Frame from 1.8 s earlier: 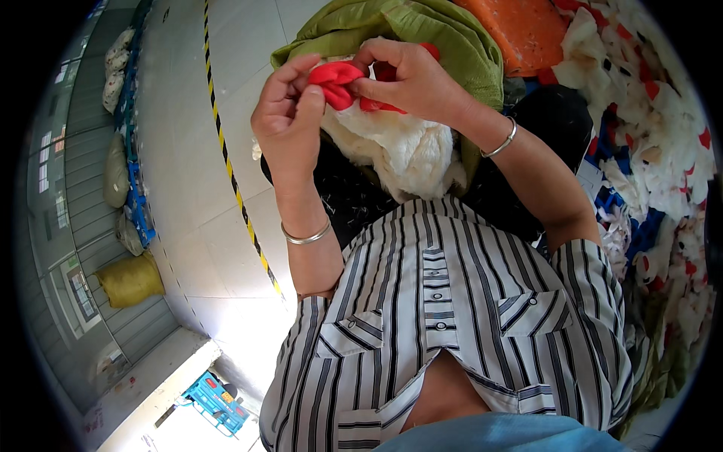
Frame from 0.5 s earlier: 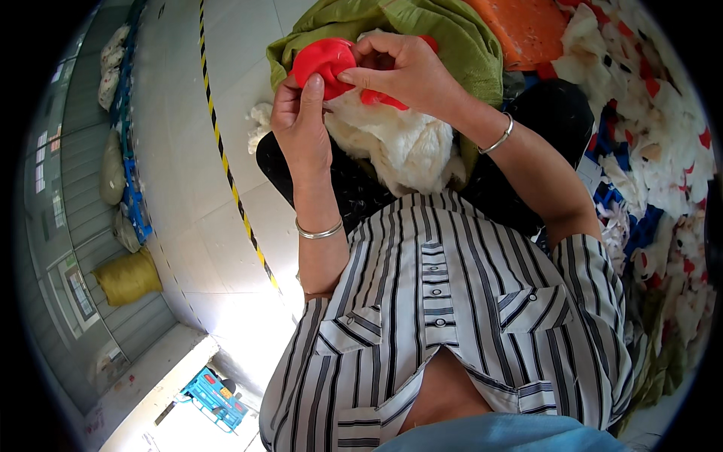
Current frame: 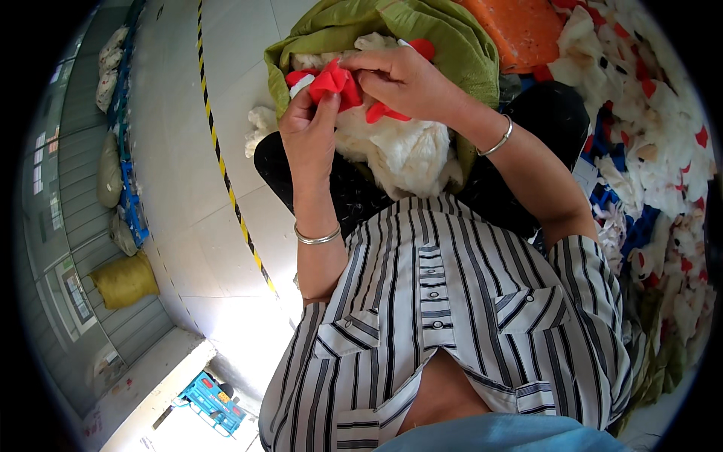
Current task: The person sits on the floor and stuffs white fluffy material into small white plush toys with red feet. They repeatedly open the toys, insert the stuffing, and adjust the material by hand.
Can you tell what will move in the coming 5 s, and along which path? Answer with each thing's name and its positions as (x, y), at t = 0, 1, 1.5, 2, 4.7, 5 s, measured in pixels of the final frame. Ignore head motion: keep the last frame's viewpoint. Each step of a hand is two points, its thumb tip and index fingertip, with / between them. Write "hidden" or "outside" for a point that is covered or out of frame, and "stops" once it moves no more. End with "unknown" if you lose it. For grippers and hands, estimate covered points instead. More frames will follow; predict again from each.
white plush toy skin with red feet: (390, 136) (386, 108) (367, 115) hidden hidden hidden
white plush toy skin with red feet: hidden hidden hidden (341, 124) (387, 108) (352, 111)
left hand: (334, 87)/(334, 79) (201, 120)/(197, 109) (322, 71)/(334, 46) (417, 159)/(409, 135) (374, 126)/(352, 89) (316, 108)/(299, 92)
right hand: (359, 81)/(344, 74) outside (353, 114)/(338, 78) unknown

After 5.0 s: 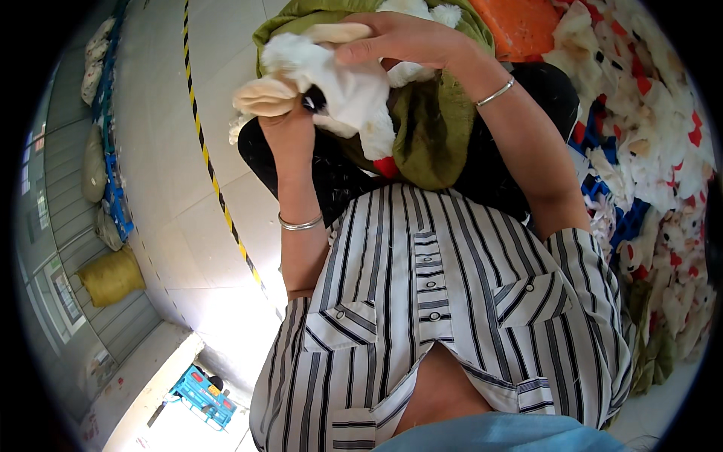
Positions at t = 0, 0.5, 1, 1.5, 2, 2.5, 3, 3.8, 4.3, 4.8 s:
white plush toy skin with red feet: (345, 88) (373, 96) (348, 73) (338, 84) (370, 97) (358, 114) (347, 128) (331, 104) (333, 115) (325, 87)
left hand: (306, 86)/(289, 70) (309, 104)/(301, 89) (209, 124)/(217, 112) (225, 131)/(231, 126) (339, 88)/(330, 86) (305, 78)/(317, 75) (299, 77)/(315, 73) (266, 85)/(284, 71) (262, 89)/(282, 73) (262, 91)/(276, 80)
right hand: (337, 55)/(336, 44) outside/(368, 10) outside outside outside (329, 79)/(331, 69) (316, 103)/(334, 81) (341, 69)/(337, 61) (340, 119)/(322, 96) (354, 38)/(353, 47)

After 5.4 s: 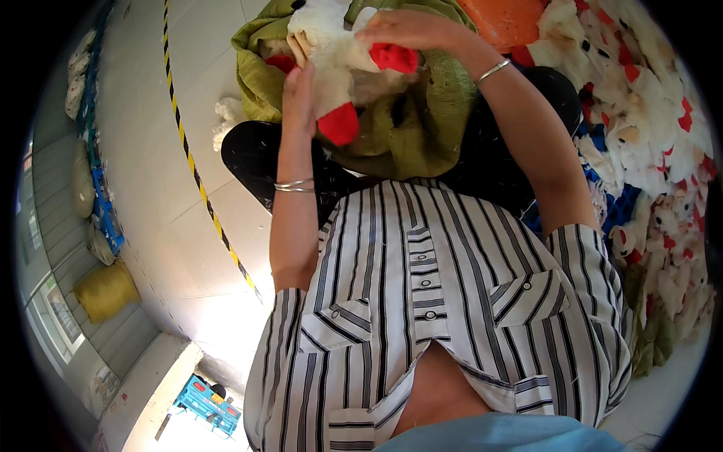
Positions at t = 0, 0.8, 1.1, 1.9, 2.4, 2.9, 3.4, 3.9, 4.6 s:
white plush toy skin with red feet: (339, 59) (332, 49) (289, 63) hidden hidden hidden hidden hidden hidden
white plush toy skin with red feet: hidden hidden hidden hidden hidden hidden (420, 101) (407, 59) outside
green woven sack: (395, 113) (395, 113) (395, 113) (375, 91) (348, 85) (332, 80) (338, 155) (295, 128) (295, 128)
left hand: (311, 63)/(320, 61) (166, 148)/(172, 138) (108, 186)/(103, 163) outside outside outside outside outside outside
right hand: (363, 40)/(379, 32) outside outside unknown

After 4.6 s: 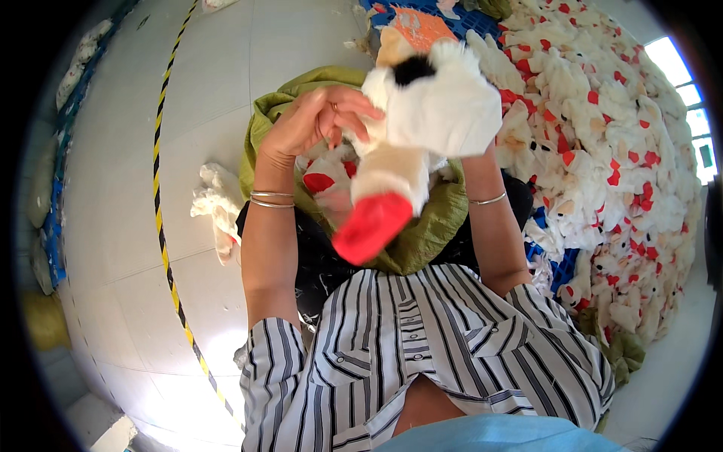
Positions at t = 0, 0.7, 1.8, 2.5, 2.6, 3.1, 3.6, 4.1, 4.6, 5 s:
white plush toy skin with red feet: (418, 124) (405, 137) (386, 137) (380, 157) (372, 150) (368, 150) (369, 148) (395, 138) (391, 171) (390, 179)
left hand: (337, 88)/(360, 102) (393, 108)/(393, 91) (275, 92)/(282, 92) (381, 110)/(370, 124) (368, 96)/(365, 111) (352, 88)/(363, 100) (359, 87)/(365, 105) (358, 82)/(358, 91) (359, 92)/(366, 113) (379, 138)/(369, 129)
right hand: (444, 98)/(444, 76) (396, 112)/(410, 102) (496, 86)/(494, 100) (453, 95)/(450, 105) (392, 134)/(394, 140) (387, 139)/(387, 128) (368, 151)/(371, 142) (483, 120)/(448, 128) (392, 160)/(397, 146) (426, 167)/(426, 165)

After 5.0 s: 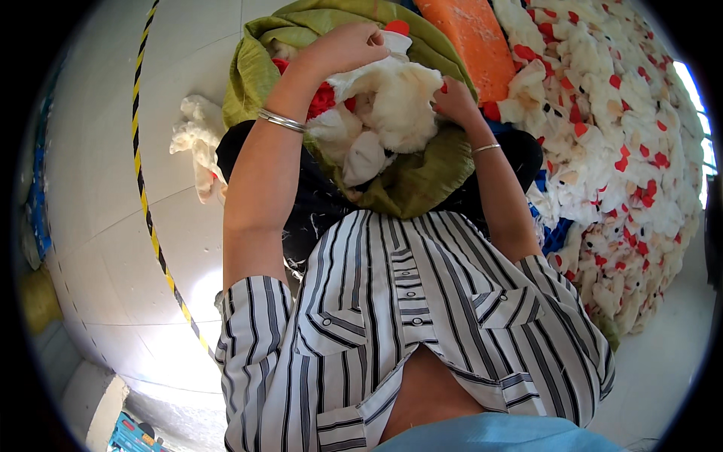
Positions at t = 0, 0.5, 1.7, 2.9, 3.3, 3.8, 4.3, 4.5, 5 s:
white plush toy skin with red feet: (395, 99) (440, 72) (339, 130) (468, 50) (441, 44) (400, 65) (420, 71) (406, 70) (393, 74)
left hand: (389, 52)/(378, 43) (332, 3)/outside outside (409, 36)/(426, 4) (429, 63)/(428, 16) (352, 5)/outside (398, 37)/(406, 53) (410, 36)/(416, 35) (397, 31)/(397, 40)
right hand: (436, 93)/(436, 91) (575, 65)/(564, 49) (347, 150)/(356, 151) (525, 23)/outside (486, 26)/(470, 8) (497, 51)/(486, 47) (475, 53)/(472, 46) (390, 105)/(394, 96) (447, 57)/(441, 53)

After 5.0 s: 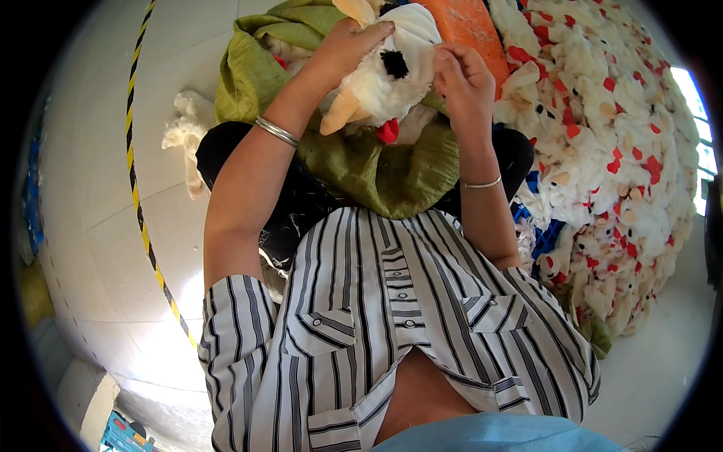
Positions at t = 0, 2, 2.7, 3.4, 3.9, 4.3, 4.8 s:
white plush toy skin with red feet: (386, 70) (425, 43) (354, 70) (388, 33) (365, 59) (399, 59) (587, 55)
green woven sack: (361, 141) (361, 141) (361, 141) (361, 141) (361, 141) (361, 141) (368, 114)
left hand: (392, 27)/(392, 36) (407, 75)/(394, 62) (352, 1)/outside outside outside (364, 10)/(365, 10) outside/(342, 6)
right hand: (442, 55)/(436, 50) outside (391, 82)/(404, 67) (548, 51)/(544, 48) (531, 46)/(521, 38) (420, 61)/(414, 41) (633, 114)/(621, 88)

